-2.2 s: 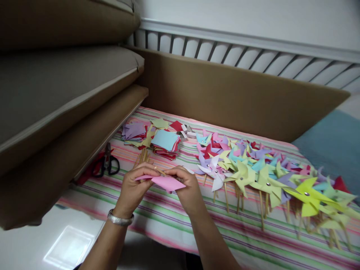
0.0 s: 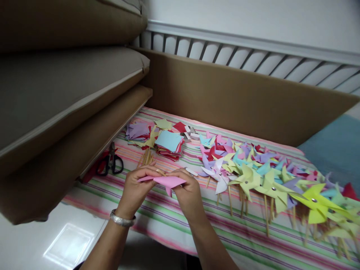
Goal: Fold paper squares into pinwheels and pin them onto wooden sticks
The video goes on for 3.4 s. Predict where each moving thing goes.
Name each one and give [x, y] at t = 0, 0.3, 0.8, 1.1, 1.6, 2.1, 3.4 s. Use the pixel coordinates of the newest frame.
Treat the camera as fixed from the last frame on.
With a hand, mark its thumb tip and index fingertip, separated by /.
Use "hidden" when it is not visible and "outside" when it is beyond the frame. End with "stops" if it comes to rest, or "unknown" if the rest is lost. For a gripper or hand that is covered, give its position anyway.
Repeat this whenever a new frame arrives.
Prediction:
left hand: [161, 178]/[161, 176] [161, 179]/[162, 178] [160, 178]/[162, 177] [161, 178]/[162, 178] [161, 179]/[161, 179] [161, 178]/[161, 180] [158, 175]/[153, 168]

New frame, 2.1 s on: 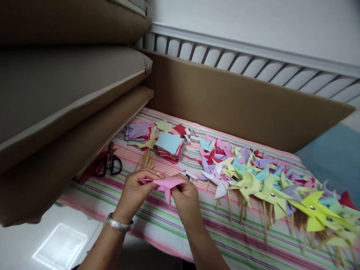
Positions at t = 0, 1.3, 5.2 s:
pink paper pinwheel: [165, 184] [155, 179] [265, 193]
left hand: [161, 181]/[161, 183] [158, 178]/[153, 170] outside
right hand: [169, 181]/[164, 183] [167, 182]/[162, 179] outside

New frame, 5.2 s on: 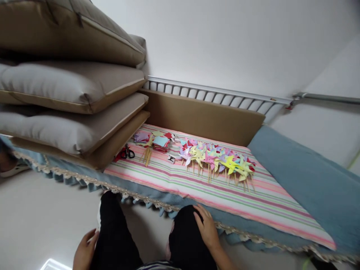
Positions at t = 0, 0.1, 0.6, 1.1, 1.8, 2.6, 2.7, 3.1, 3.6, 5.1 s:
light blue paper square: [161, 140] [161, 140] [161, 140] [161, 140] [159, 141] [161, 139] [161, 139] [159, 146] [157, 163] [156, 165]
dark-handled scissors: [127, 152] [127, 152] [127, 152] [127, 152] [127, 152] [127, 152] [127, 152] [127, 152] [127, 152] [144, 147]
red ribbon: [121, 154] [121, 154] [121, 154] [121, 154] [121, 154] [121, 154] [121, 154] [121, 154] [121, 154] [141, 153]
left hand: [100, 231]/[100, 232] [109, 219]/[108, 217] [145, 173]/[145, 171] [149, 151]/[149, 151] [144, 149]/[144, 149] [145, 149]/[145, 150] [145, 149]/[145, 150] [146, 150]/[146, 151] [139, 150]/[137, 150] [132, 147]/[132, 147]
right hand: [195, 214]/[193, 207] [196, 216]/[193, 208] [176, 178]/[173, 176] [161, 145]/[162, 141] [159, 143]/[160, 142] [161, 142]/[161, 142] [162, 141]/[162, 142] [162, 147]/[160, 146] [160, 165]/[158, 163] [142, 148]/[144, 143]

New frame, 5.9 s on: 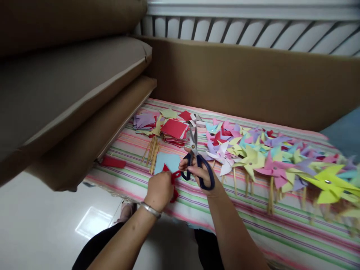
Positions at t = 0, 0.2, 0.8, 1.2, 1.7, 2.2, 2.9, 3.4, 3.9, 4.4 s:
light blue paper square: [167, 163] [167, 163] [167, 163] [168, 164] [168, 164] [177, 161] [173, 158] [147, 154] stops
dark-handled scissors: [195, 157] [207, 157] [207, 160] [197, 160] [195, 160] [197, 158] [193, 155] [168, 176] [165, 181] [165, 179]
red ribbon: [172, 182] [173, 184] [121, 144] stops
left hand: [170, 184]/[170, 181] [164, 179]/[166, 179] [161, 170]/[159, 164] [164, 176]/[169, 168] [165, 166]/[168, 167] [171, 169]/[178, 167] [170, 157]/[171, 155] [145, 151]/[144, 150] stops
right hand: [189, 167]/[187, 149] [197, 163]/[195, 146] [194, 165]/[189, 150] [187, 165]/[186, 155] [187, 162]/[188, 155] [188, 156]/[190, 150] [182, 159]/[188, 146] [165, 180]/[162, 172] [162, 183]/[160, 181] [160, 183]/[160, 181]

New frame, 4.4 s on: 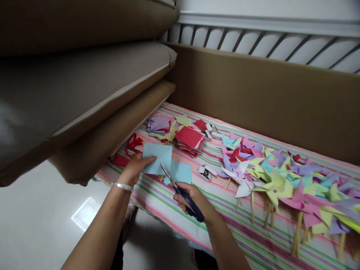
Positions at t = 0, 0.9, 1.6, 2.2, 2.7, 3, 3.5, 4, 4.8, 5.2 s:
light blue paper square: [157, 159] [157, 159] [157, 160] [148, 146] [160, 149] [160, 149] [161, 151] [160, 152] [149, 147] [187, 163]
dark-handled scissors: [179, 192] [178, 191] [177, 190] [180, 188] [173, 190] [174, 190] [174, 189] [174, 189] [179, 191] [206, 175]
left hand: [158, 157]/[157, 156] [157, 158]/[157, 155] [158, 157]/[157, 155] [149, 146]/[147, 144] [161, 151]/[159, 147] [161, 151]/[159, 148] [163, 152]/[160, 150] [162, 152]/[159, 150] [153, 148]/[149, 146] [187, 165]/[185, 158]
right hand: [172, 194]/[170, 191] [170, 196]/[171, 194] [169, 197]/[169, 192] [178, 193]/[171, 181] [170, 189]/[166, 188] [169, 189]/[166, 188] [167, 188]/[165, 184] [164, 188]/[164, 181] [170, 194]/[170, 181] [195, 174]/[202, 162]

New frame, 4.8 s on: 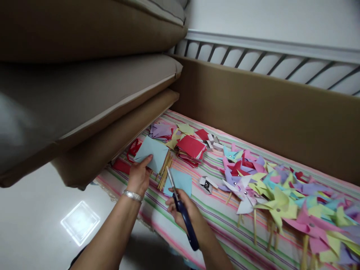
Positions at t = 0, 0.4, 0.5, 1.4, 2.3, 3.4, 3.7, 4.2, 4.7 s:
light blue paper square: [152, 154] [189, 173] [192, 175] [165, 159] [167, 160] [154, 154] [186, 173] [182, 186] [162, 160]
dark-handled scissors: [179, 202] [208, 187] [211, 187] [175, 205] [175, 202] [184, 202] [207, 192] [205, 191] [175, 207]
left hand: [156, 155]/[151, 153] [189, 176]/[187, 168] [190, 176]/[189, 170] [164, 158]/[162, 157] [165, 161]/[163, 158] [155, 155]/[151, 153] [186, 173]/[184, 168] [183, 179]/[181, 178] [164, 160]/[161, 157]
right hand: [170, 205]/[171, 191] [196, 185]/[204, 174] [199, 186]/[205, 174] [170, 202]/[164, 199] [167, 199]/[165, 194] [173, 205]/[175, 187] [195, 187]/[203, 177] [195, 192]/[198, 178] [171, 203]/[166, 202]

